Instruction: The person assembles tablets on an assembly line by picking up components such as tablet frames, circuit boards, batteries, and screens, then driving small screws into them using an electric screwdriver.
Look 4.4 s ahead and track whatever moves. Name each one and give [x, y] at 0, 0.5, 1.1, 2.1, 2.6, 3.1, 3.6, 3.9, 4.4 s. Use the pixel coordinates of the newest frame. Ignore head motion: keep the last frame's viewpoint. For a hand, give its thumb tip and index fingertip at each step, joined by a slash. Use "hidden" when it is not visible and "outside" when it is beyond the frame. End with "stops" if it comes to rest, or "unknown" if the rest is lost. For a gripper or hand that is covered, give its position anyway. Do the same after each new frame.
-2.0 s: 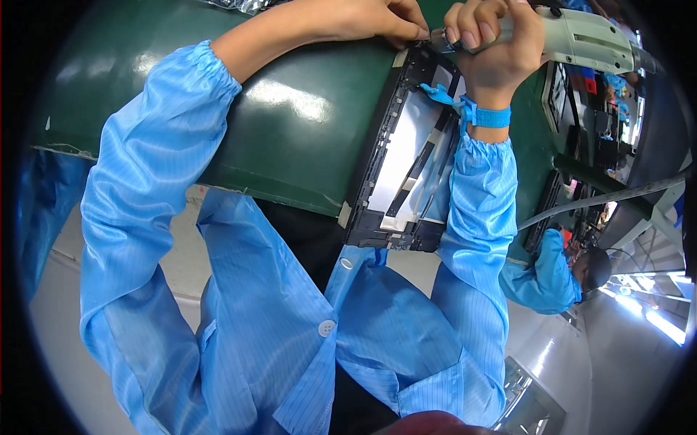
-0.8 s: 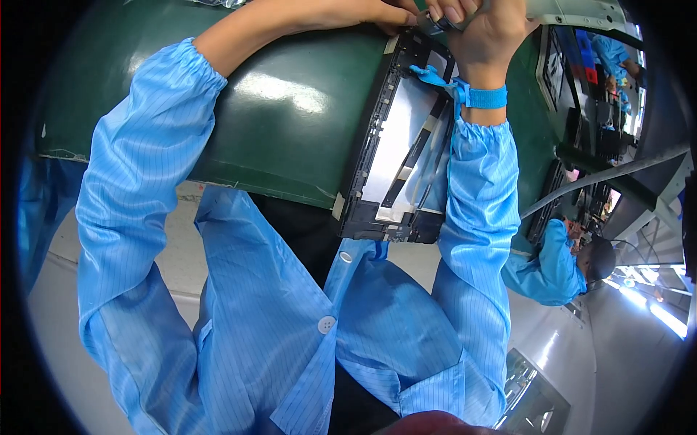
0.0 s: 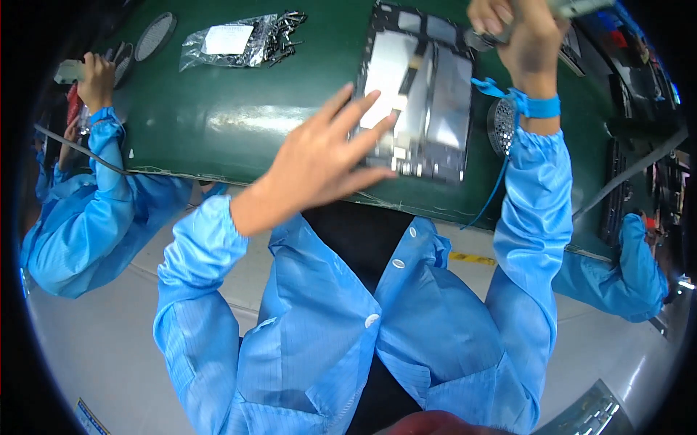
pale green electric screwdriver: [558, 11] [621, 109] [588, 119] [585, 119] [584, 119] [583, 115] [602, 121] [597, 120] [597, 122]
open tablet with silver batteries: [416, 92] hidden hidden hidden hidden hidden hidden outside outside
left hand: [395, 170]/[406, 116] outside [413, 36]/[415, 23] [412, 38]/[413, 28] [413, 39]/[415, 28] [414, 40]/[417, 29] outside outside outside
right hand: outside [601, 81]/[595, 68] [558, 93]/[547, 82] [577, 109]/[566, 106] [576, 107]/[564, 94] [567, 100]/[556, 84] [580, 101]/[565, 67] [572, 99]/[565, 74] [560, 94]/[561, 77]

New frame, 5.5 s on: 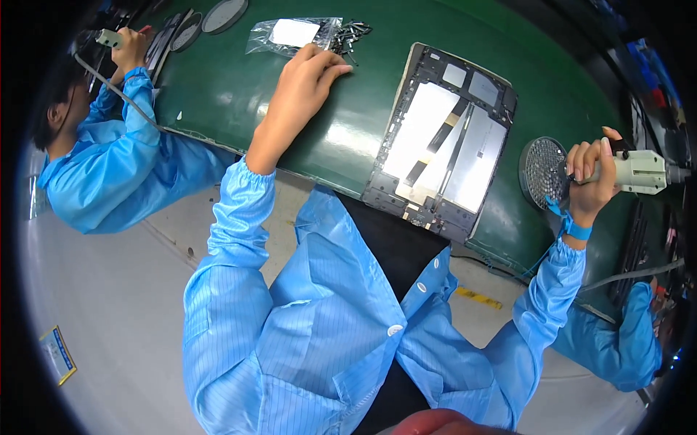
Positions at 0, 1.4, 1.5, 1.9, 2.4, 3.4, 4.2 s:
pale green electric screwdriver: [623, 171] [623, 171] [623, 172] [623, 171] [607, 120] [518, 21] [511, 21]
open tablet with silver batteries: [443, 144] [439, 145] [438, 146] [438, 144] [456, 171] stops
small thin bracket: hidden [438, 50] [436, 52] [433, 50] [446, 75] hidden hidden
left hand: [346, 68]/[342, 61] [434, 52]/[431, 47] [433, 53]/[429, 47] [424, 46]/[427, 45] [434, 69]/[436, 68] [447, 67]/[449, 74] [445, 65]/[443, 74]
right hand: [606, 144]/[602, 122] [603, 145]/[598, 120] [603, 145]/[599, 122] [603, 146]/[601, 123] [577, 86]/[561, 73] outside outside/[475, 16]

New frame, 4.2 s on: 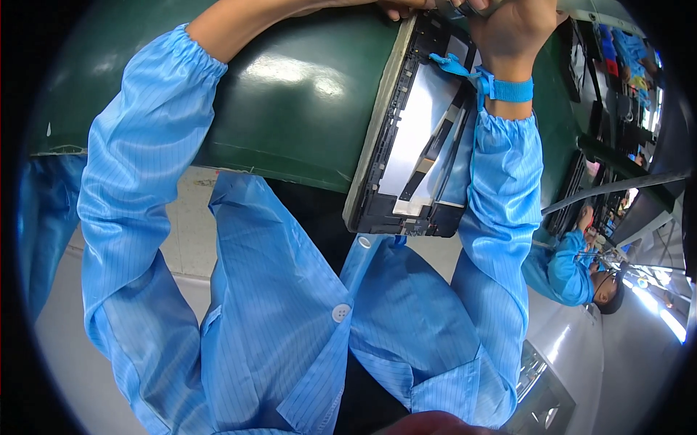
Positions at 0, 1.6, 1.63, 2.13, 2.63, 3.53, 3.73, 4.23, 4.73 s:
pale green electric screwdriver: [568, 8] [575, 81] [575, 87] [605, 152] [592, 156] stops
open tablet with silver batteries: [419, 130] [533, 55] [526, 38] hidden hidden hidden hidden hidden hidden
left hand: [435, 2]/[422, 10] [417, 37]/outside [430, 11]/outside outside [448, 18]/[466, 4] [439, 21]/[454, 10] [439, 20]/[451, 9] [439, 20]/[451, 8] [445, 23]/[457, 12]

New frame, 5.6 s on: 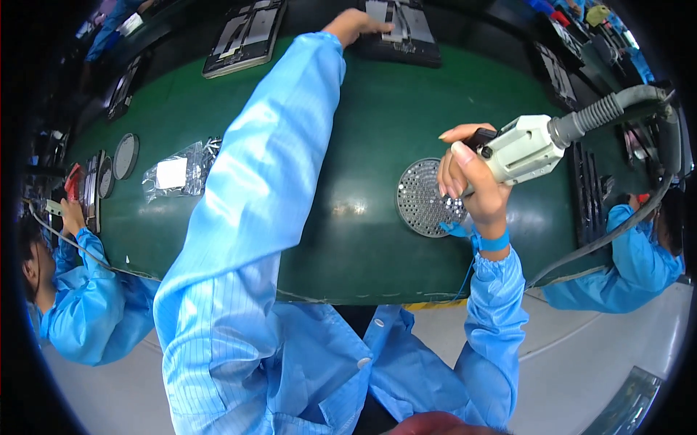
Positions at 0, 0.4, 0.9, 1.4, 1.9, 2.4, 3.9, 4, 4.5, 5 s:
pale green electric screwdriver: [512, 156] [523, 143] [528, 150] [519, 149] [518, 149] [514, 147] [327, 69] [323, 71] hidden hidden
open tablet with silver batteries: [401, 30] [380, 79] [332, 210] [329, 210] [329, 210] [329, 210] [346, 239] [346, 238] [341, 240] [341, 242]
small thin bracket: hidden hidden hidden hidden hidden [288, 109] [317, 151] [317, 148] hidden hidden
left hand: [393, 25]/[376, 26] [349, 11]/[348, 20] [307, 230]/[292, 201] [250, 126]/[241, 119] [205, 106]/[207, 105] [280, 111]/[283, 103] [304, 150]/[316, 148] stops
right hand: [457, 148]/[446, 137] [481, 129]/[459, 117] [501, 133]/[477, 122] [489, 133]/[470, 122] [486, 134]/[468, 123] [481, 136]/[464, 126] [306, 57]/[283, 77] [312, 54]/[284, 75] unknown

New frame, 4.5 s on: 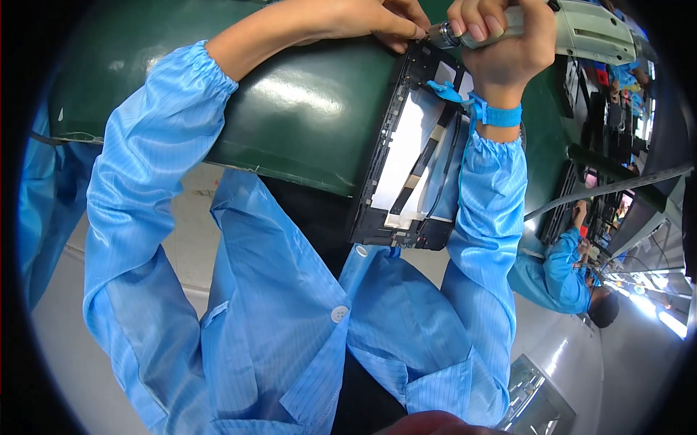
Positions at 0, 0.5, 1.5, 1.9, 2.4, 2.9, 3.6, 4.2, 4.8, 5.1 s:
pale green electric screwdriver: hidden hidden [548, 15] [548, 16] [550, 20] [602, 101] [587, 169] [578, 167] [576, 166] [591, 192]
open tablet with silver batteries: [418, 150] [420, 153] [420, 154] [419, 154] [418, 161] [441, 94] hidden hidden hidden hidden
left hand: [430, 38]/[429, 42] [431, 37]/[430, 40] [435, 35]/[431, 39] [430, 36]/[429, 38] [407, 121]/[408, 80] [393, 154]/[428, 105] outside [439, 41]/[450, 29] [438, 39]/[446, 28] [465, 132]/[466, 110]

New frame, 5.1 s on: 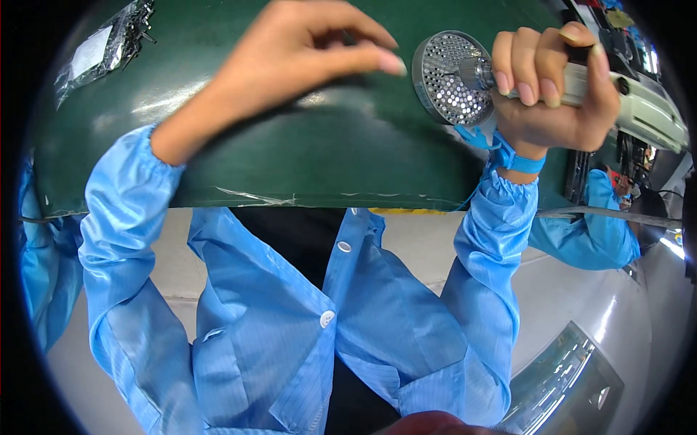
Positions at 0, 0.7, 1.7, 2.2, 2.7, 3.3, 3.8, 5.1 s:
pale green electric screwdriver: [604, 96] [561, 101] [556, 102] [591, 97] [576, 66] [570, 65] [573, 71] [580, 75]
left hand: [374, 70]/[378, 44] [400, 113]/[399, 104] [412, 135]/[422, 117] [397, 120]/[411, 83] unknown
right hand: [613, 83]/[576, 31] [602, 88]/[540, 45] [591, 74]/[511, 22] [600, 84]/[546, 27] [513, 28]/[496, 11] [521, 34]/[503, 17] [540, 41]/[514, 15] [539, 43]/[513, 14]

